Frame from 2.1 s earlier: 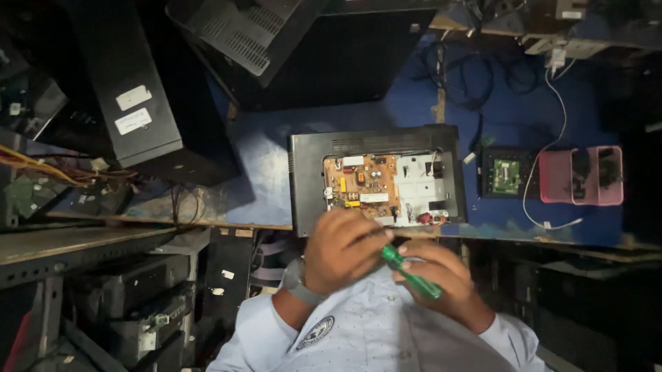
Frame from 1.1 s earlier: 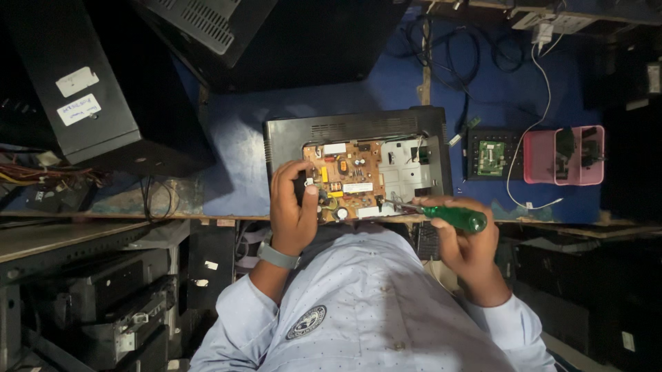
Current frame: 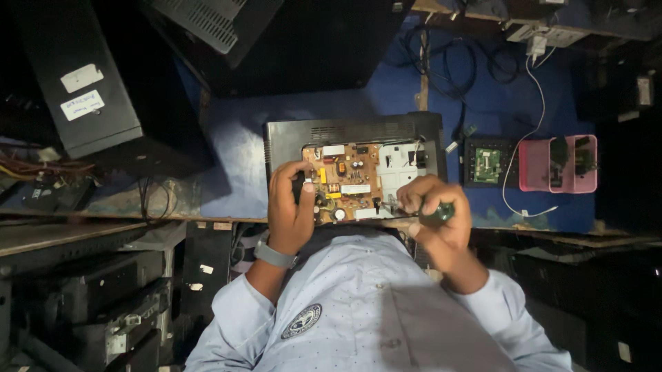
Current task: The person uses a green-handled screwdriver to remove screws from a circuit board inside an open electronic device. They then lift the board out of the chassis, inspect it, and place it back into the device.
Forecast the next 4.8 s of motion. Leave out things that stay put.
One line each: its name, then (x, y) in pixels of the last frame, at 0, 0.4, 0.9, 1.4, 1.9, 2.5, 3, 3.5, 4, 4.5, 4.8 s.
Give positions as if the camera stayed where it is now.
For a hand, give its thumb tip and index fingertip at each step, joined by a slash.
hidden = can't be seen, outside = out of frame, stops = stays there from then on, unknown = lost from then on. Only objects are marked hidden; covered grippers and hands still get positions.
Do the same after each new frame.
green-handled screwdriver: (426, 211) (406, 205) (411, 200) (418, 193) (413, 199) (410, 205) (414, 206) (407, 204) (419, 207) (418, 207) (386, 211)
left hand: (310, 184)/(307, 165) (305, 183)/(303, 166) (360, 208)/(365, 194) (413, 209)/(408, 193) (411, 211)/(419, 190) (415, 216)/(424, 195) (416, 220)/(422, 200) (410, 214)/(411, 201) (416, 218)/(411, 197) (415, 218)/(415, 193) (418, 217)/(418, 196)
right hand: (411, 221)/(428, 209) (447, 182)/(428, 200) (424, 215)/(420, 213) (417, 205)/(435, 181) (439, 214)/(422, 185) (432, 228)/(419, 196) (436, 224)/(422, 191) (435, 233)/(428, 202) (427, 234)/(425, 192) (426, 228)/(422, 188) (410, 242)/(428, 188)

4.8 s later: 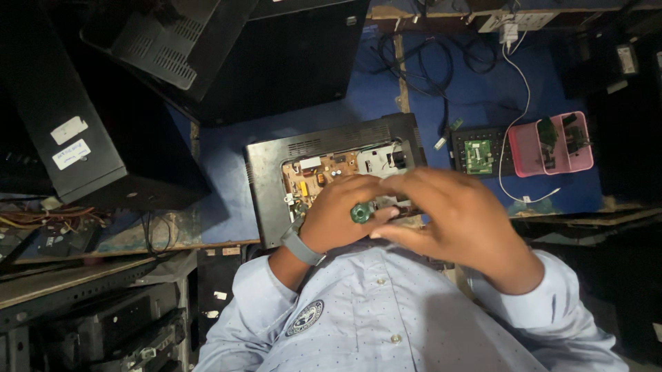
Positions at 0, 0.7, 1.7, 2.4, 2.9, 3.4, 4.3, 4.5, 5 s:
green-handled screwdriver: (361, 212) (371, 208) (382, 199) (358, 195) (343, 198) (337, 221) (245, 212) (248, 216) (240, 217)
left hand: (393, 213)/(390, 193) (395, 216)/(392, 194) (387, 210)/(389, 192) (381, 209)/(379, 194) (371, 206)/(369, 189) (369, 229)/(363, 210) (255, 197)/(253, 186) (251, 204)/(250, 193) (243, 208)/(246, 194)
right hand: (377, 238)/(386, 183) (381, 233)/(386, 180) (393, 222)/(382, 180) (389, 220)/(387, 209) (375, 225)/(384, 205) (368, 231)/(369, 216) (416, 240)/(409, 233) (438, 228)/(430, 220) (445, 204)/(443, 196)

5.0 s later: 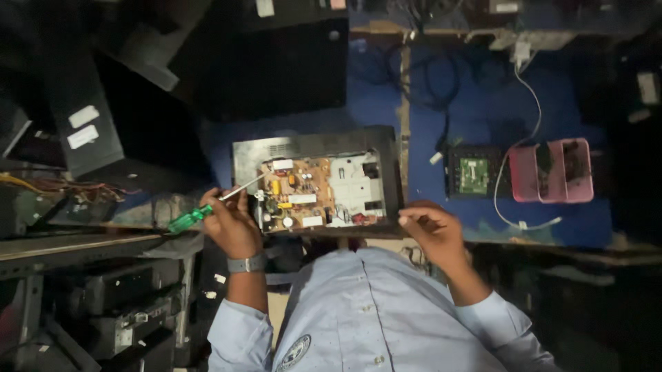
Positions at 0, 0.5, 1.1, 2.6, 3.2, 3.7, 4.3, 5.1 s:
green-handled screwdriver: (207, 210) (213, 207) (212, 202) (218, 201) (216, 197) (211, 206) (209, 235) (300, 130)
left hand: (209, 201)/(217, 189) (218, 196)/(222, 190) (217, 190)/(225, 188) (223, 189)/(231, 188) (220, 185)/(229, 187) (214, 196)/(226, 194) (241, 231)/(216, 204) (304, 153)/(303, 141)
right hand: (404, 221)/(403, 212) (382, 187)/(382, 181) (427, 186)/(427, 181) (495, 201)/(499, 199) (502, 210)/(506, 206) (511, 216)/(518, 212) (395, 166)/(401, 159) (283, 143)/(280, 105)

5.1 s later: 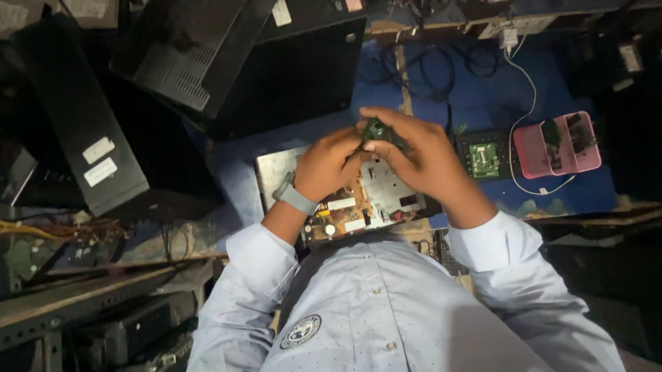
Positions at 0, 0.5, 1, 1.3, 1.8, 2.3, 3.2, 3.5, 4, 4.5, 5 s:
green-handled screwdriver: (374, 132) (373, 131) (370, 131) (370, 130) (370, 129) (371, 129) (378, 141) (374, 145) (368, 153) (361, 161) (356, 151)
left hand: (370, 155)/(367, 144) (371, 156)/(367, 144) (371, 159)/(368, 145) (370, 159)/(368, 144) (370, 156)/(368, 142) (372, 157)/(371, 141) (367, 162)/(365, 149) (366, 166)/(356, 159) (375, 166)/(358, 165) (374, 169)/(371, 141) (369, 162)/(368, 136)
right hand: (368, 148)/(366, 109) (367, 145)/(364, 107) (365, 145)/(362, 107) (364, 145)/(362, 107) (364, 145)/(362, 107) (366, 144)/(363, 106) (353, 142)/(359, 134) (352, 139)/(370, 163) (340, 141)/(362, 158) (387, 165)/(353, 143) (369, 162)/(356, 136)

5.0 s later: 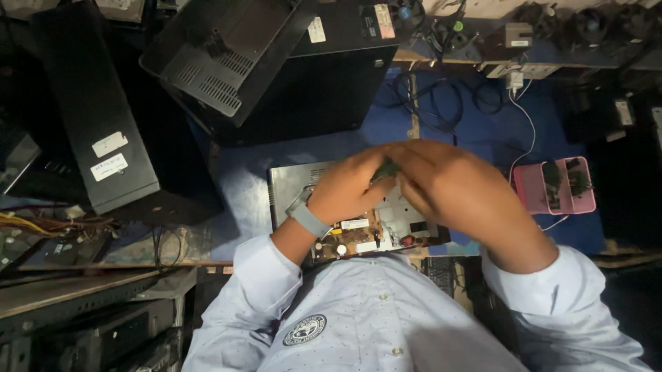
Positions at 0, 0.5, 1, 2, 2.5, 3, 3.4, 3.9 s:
green-handled screwdriver: (386, 168) (381, 174) (383, 167) (382, 174) (384, 165) (365, 160) (332, 174) (270, 227)
left hand: (394, 181)/(394, 155) (397, 182)/(393, 159) (388, 180)/(396, 145) (392, 180)/(389, 157) (387, 180)/(384, 158) (395, 165)/(390, 151) (360, 163)/(357, 149) (287, 206)/(289, 198)
right hand: (403, 182)/(393, 155) (402, 188)/(385, 163) (392, 174)/(389, 152) (398, 188)/(373, 152) (384, 179)/(386, 151) (407, 171)/(398, 141) (372, 189)/(372, 176) (392, 172)/(391, 166)

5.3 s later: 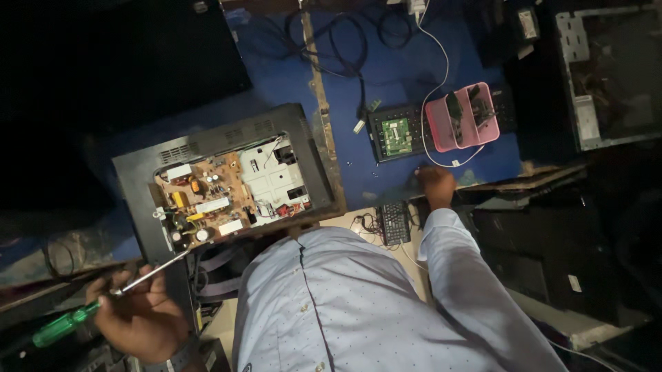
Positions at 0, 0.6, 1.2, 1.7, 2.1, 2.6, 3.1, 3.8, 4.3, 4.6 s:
green-handled screwdriver: (100, 303) (112, 295) (165, 308) (201, 285) (121, 251) (123, 245) (128, 259) (115, 267) (105, 273) (99, 277)
left hand: (103, 303)/(104, 283) (126, 288)/(113, 278) (194, 290)/(174, 280) (200, 292)/(182, 276) (136, 266)/(126, 250) (134, 261)/(122, 247) (141, 267)/(129, 257) (145, 281)/(138, 281) (154, 282)/(140, 272) (148, 273)/(135, 269)
right hand: (417, 164)/(417, 166) (429, 166)/(431, 164) (352, 163)/(355, 159) (200, 309)/(178, 278) (113, 277)/(90, 253) (116, 266)/(92, 247) (120, 282)/(89, 264) (106, 279)/(138, 275) (33, 340)/(120, 297) (38, 335)/(83, 304)

